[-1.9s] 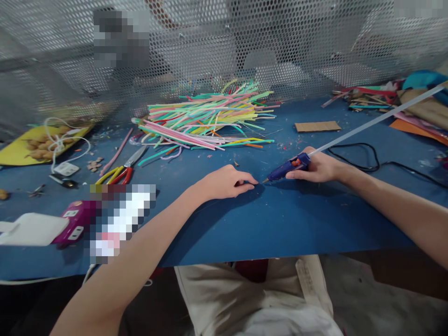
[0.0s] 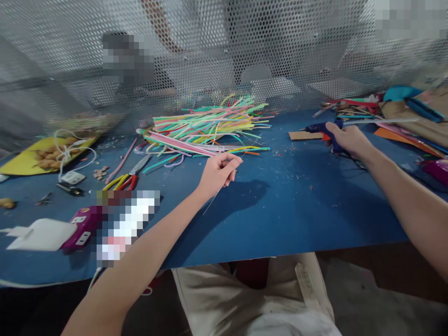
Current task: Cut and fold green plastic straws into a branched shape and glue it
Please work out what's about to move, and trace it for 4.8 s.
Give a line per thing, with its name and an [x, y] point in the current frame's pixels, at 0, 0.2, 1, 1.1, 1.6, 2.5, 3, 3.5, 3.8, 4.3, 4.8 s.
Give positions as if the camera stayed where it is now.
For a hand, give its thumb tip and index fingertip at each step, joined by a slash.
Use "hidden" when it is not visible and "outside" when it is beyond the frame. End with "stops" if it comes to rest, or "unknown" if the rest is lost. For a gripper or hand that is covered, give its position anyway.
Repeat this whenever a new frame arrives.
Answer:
green pipe cleaner: [249, 149] [249, 149] [249, 149] [250, 150] [254, 153] [308, 130] [284, 177] [317, 150] [296, 166] [292, 170] [291, 170]
thin metal wire: [221, 185] [224, 187] [222, 185] [222, 185] [220, 183] [221, 177] [219, 176] [220, 176] [231, 159] [246, 154] [247, 155]
left hand: [241, 160]/[240, 164] [241, 158]/[243, 160] [237, 157]/[240, 160] [237, 157]/[239, 161] [231, 154]/[234, 157] [231, 154]/[235, 156] [227, 152]/[231, 153] [227, 149]/[231, 153] [236, 154]/[239, 158] [246, 159]/[247, 151] [247, 161]/[249, 152]
right hand: [326, 125]/[328, 141] [328, 130]/[336, 138] [265, 170]/[250, 166] [254, 164]/[239, 158] [237, 156]/[236, 155] [301, 122]/[294, 128] [273, 183]/[269, 189] [284, 146]/[280, 150] [263, 157]/[263, 168] [259, 163]/[260, 175] [258, 164]/[259, 175]

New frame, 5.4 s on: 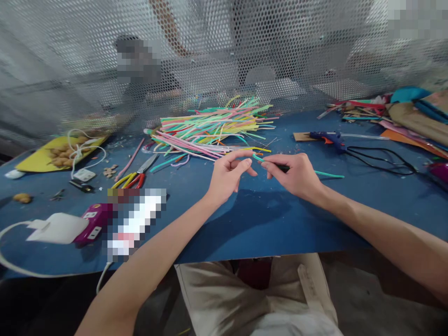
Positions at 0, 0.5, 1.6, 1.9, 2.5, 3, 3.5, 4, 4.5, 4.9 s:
green pipe cleaner: [296, 168] [293, 164] [300, 176] [301, 177] [307, 184] [300, 184] [300, 185] [298, 187] [295, 184] [290, 185]
left hand: [252, 161]/[255, 154] [255, 162]/[254, 154] [255, 163]/[256, 158] [255, 165]/[255, 159] [255, 170]/[256, 165] [255, 174]/[254, 173] [254, 175]/[254, 170] [253, 175]/[256, 170] [255, 170]/[258, 166] [258, 172]/[259, 167]
right hand: [265, 166]/[261, 169] [268, 165]/[264, 169] [265, 168]/[262, 167] [264, 169]/[261, 167] [263, 171]/[267, 170] [271, 168]/[268, 165] [267, 170]/[263, 164] [261, 176]/[266, 174] [264, 169]/[266, 176] [261, 164]/[261, 170]

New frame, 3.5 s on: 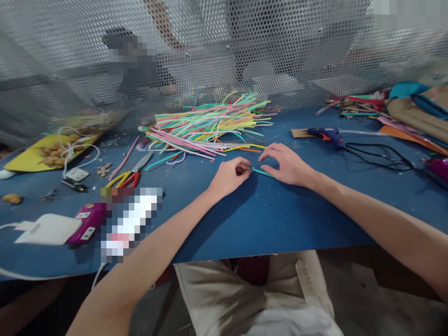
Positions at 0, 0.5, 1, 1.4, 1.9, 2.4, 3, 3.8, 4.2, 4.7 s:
green pipe cleaner: [298, 182] [295, 184] [292, 181] [288, 182] [288, 183] [289, 184] [286, 187] [287, 188] [286, 187] [288, 174]
right hand: [264, 168]/[260, 162] [258, 174]/[263, 172] [261, 166]/[263, 174] [258, 162]/[258, 168] [259, 158]/[260, 166] [258, 160]/[259, 167] [256, 168]/[256, 170] [258, 170]/[258, 173] [257, 172]/[254, 176] [265, 169]/[263, 169]

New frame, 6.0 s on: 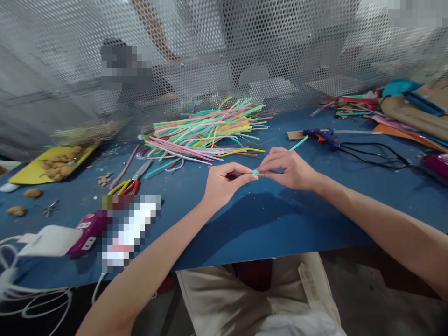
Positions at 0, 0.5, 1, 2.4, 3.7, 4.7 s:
green pipe cleaner: [283, 156] [280, 158] [286, 166] [290, 154] [284, 161] [281, 163]
left hand: [257, 177]/[253, 176] [252, 167]/[249, 168] [254, 174]/[253, 160] [250, 177]/[245, 177] [250, 179]/[251, 177] [251, 183]/[247, 179]
right hand: [260, 176]/[255, 177] [255, 181]/[252, 182] [259, 172]/[252, 170] [274, 147]/[271, 150] [269, 155]/[265, 156] [265, 161]/[262, 162]

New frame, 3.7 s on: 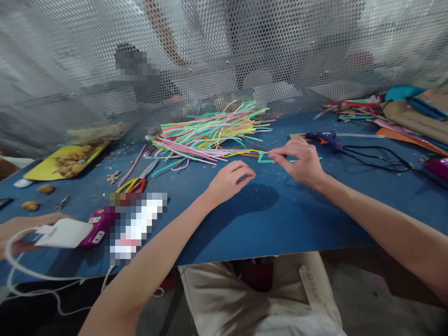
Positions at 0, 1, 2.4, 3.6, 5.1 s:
green pipe cleaner: [287, 161] [284, 164] [285, 169] [287, 172] [284, 181]
left hand: [253, 178]/[255, 177] [255, 182]/[251, 178] [259, 195]/[257, 166] [256, 176]/[254, 177] [247, 169]/[253, 166]
right hand: [272, 156]/[268, 157] [268, 161]/[265, 162] [261, 189]/[262, 190] [265, 176]/[258, 175] [255, 181]/[259, 184]

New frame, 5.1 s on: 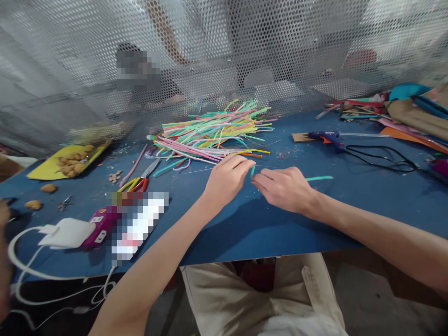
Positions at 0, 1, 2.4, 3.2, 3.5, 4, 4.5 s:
green pipe cleaner: [287, 181] [285, 165] [283, 163] [292, 157] [291, 154] [280, 166] [295, 156]
thin metal wire: [223, 169] hidden hidden hidden hidden [255, 166] hidden
right hand: [258, 181]/[261, 184] [263, 172]/[261, 178] [262, 166]/[259, 168] [260, 172]/[257, 173] [264, 162]/[260, 163] [259, 174]/[257, 176] [266, 168]/[261, 171]

